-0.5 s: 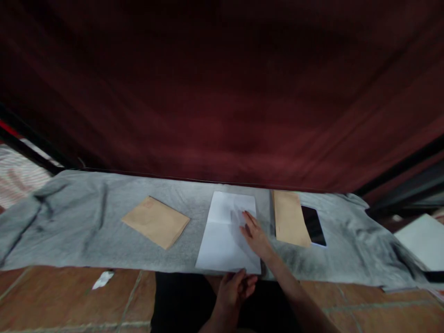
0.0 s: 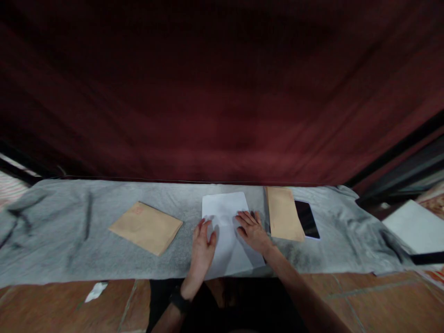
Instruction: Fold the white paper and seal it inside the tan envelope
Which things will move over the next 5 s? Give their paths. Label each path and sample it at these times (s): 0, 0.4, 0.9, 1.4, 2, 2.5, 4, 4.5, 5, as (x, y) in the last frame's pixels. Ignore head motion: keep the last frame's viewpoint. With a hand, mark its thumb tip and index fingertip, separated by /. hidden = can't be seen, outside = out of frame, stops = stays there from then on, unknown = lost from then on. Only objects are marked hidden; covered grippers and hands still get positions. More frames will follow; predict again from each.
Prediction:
white sheet of paper: (229, 231) (228, 232) (227, 231) (227, 231) (229, 229) (229, 229) (227, 225) (226, 218) (227, 214)
left hand: (214, 232)/(214, 223) (228, 220)/(227, 208) (226, 211)/(227, 200) (216, 216)/(210, 205) (223, 242)/(225, 226) (216, 267)/(217, 245) (202, 256)/(205, 254) (203, 227)/(204, 231) (205, 212)/(202, 214)
right hand: (240, 228)/(235, 218) (231, 238)/(231, 223) (229, 211)/(229, 201) (231, 210)/(235, 199) (228, 244)/(229, 227) (246, 255)/(249, 237) (258, 249)/(255, 247) (250, 218)/(251, 222) (247, 207)/(250, 209)

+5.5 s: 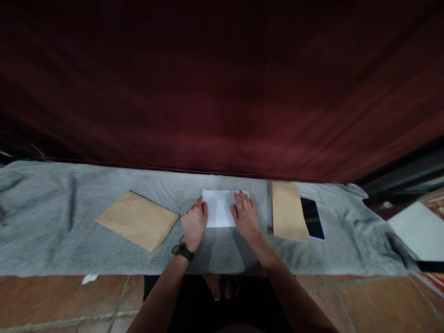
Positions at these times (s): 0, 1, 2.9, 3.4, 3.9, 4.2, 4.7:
white sheet of paper: (226, 208) (226, 208) (224, 207) (243, 188) (226, 216) stops
left hand: (204, 205)/(201, 207) (215, 210)/(208, 197) unknown
right hand: (234, 208)/(236, 195) (244, 208)/(248, 196) (240, 205)/(243, 195) (258, 200)/(246, 187) (240, 238)/(228, 241) (228, 223)/(227, 210) (229, 225)/(226, 211)

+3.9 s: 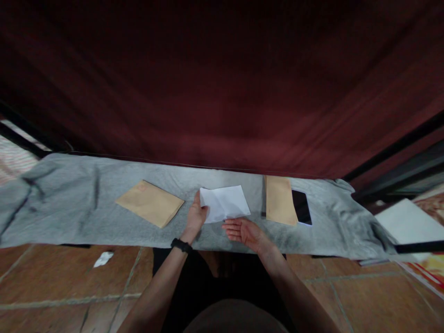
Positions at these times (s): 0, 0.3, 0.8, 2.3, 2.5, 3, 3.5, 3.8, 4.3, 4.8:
left hand: (206, 206)/(202, 190) (203, 207)/(199, 192) (226, 208)/(223, 195) (221, 205)/(218, 194) (231, 207)/(228, 195) (222, 199)/(220, 189) (221, 213)/(221, 201) (212, 214)/(210, 201) (210, 215)/(207, 202) (219, 218)/(219, 207)
right hand: (235, 218)/(225, 222) (226, 208)/(225, 198) (227, 211)/(225, 199) (227, 205)/(227, 194) (228, 206)/(227, 195) (228, 203)/(227, 194) (229, 204)/(230, 193) (239, 205)/(242, 194) (219, 222)/(219, 208) (226, 229)/(224, 216)

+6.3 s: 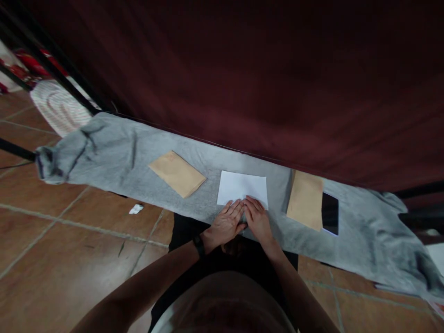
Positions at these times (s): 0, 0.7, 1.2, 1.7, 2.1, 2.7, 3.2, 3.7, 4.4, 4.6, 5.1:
white sheet of paper: (243, 190) (242, 190) (241, 190) (249, 183) (246, 179) (239, 200) stops
left hand: (245, 225)/(245, 208) (247, 226)/(247, 208) (245, 225)/(247, 207) (244, 218)/(245, 201) (215, 191)/(218, 182) (256, 205)/(258, 195) (241, 187)/(241, 176) (250, 205)/(253, 192) (227, 203)/(228, 188) (245, 235)/(251, 216) (235, 230)/(240, 216)
right hand: (246, 210)/(240, 202) (243, 187)/(242, 178) (264, 195)/(267, 186) (272, 188)/(268, 189) (258, 203)/(249, 200) (248, 225)/(241, 214) (248, 225)/(240, 215) (248, 226)/(241, 215) (250, 226)/(242, 214) (250, 228)/(243, 215) (252, 228)/(247, 214)

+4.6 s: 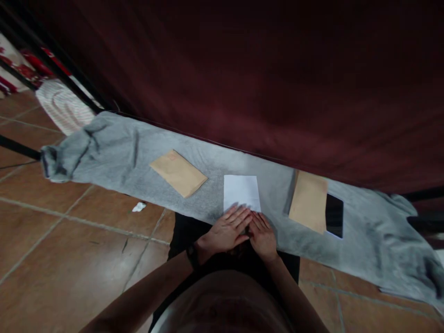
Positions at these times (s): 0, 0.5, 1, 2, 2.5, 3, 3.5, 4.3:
white sheet of paper: (242, 201) (241, 200) (241, 200) (240, 195) (242, 191) (241, 190) (242, 190) (240, 202)
left hand: (246, 236)/(253, 217) (235, 230)/(241, 216) (227, 223)/(235, 217) (223, 211)/(228, 209) (225, 195)/(226, 198) (224, 192)/(224, 193) (224, 202)/(228, 202) (250, 226)/(250, 211)
right hand: (251, 228)/(244, 215) (253, 229)/(248, 215) (258, 229)/(252, 217) (262, 217)/(255, 212) (260, 202)/(257, 201) (259, 198)/(259, 189) (257, 208)/(252, 203) (244, 205)/(238, 195)

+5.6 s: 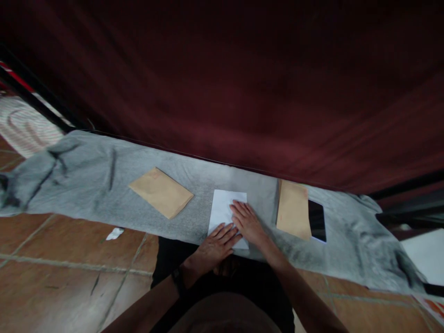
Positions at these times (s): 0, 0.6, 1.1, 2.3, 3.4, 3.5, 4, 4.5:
white sheet of paper: (229, 218) (229, 218) (228, 217) (229, 219) (228, 218) (229, 218) (230, 212) (229, 206)
left hand: (233, 251)/(243, 238) (213, 248)/(221, 235) (253, 224)/(252, 209) (240, 238)/(245, 222) (203, 239)/(219, 230) (202, 239)/(218, 230) (209, 230)/(217, 226) (213, 210)/(213, 214)
right hand: (235, 218)/(229, 207) (243, 251)/(238, 234) (241, 252)/(238, 236) (242, 251)/(238, 234) (244, 250)/(238, 233) (244, 249)/(238, 233) (249, 235)/(240, 228) (246, 214)/(244, 215)

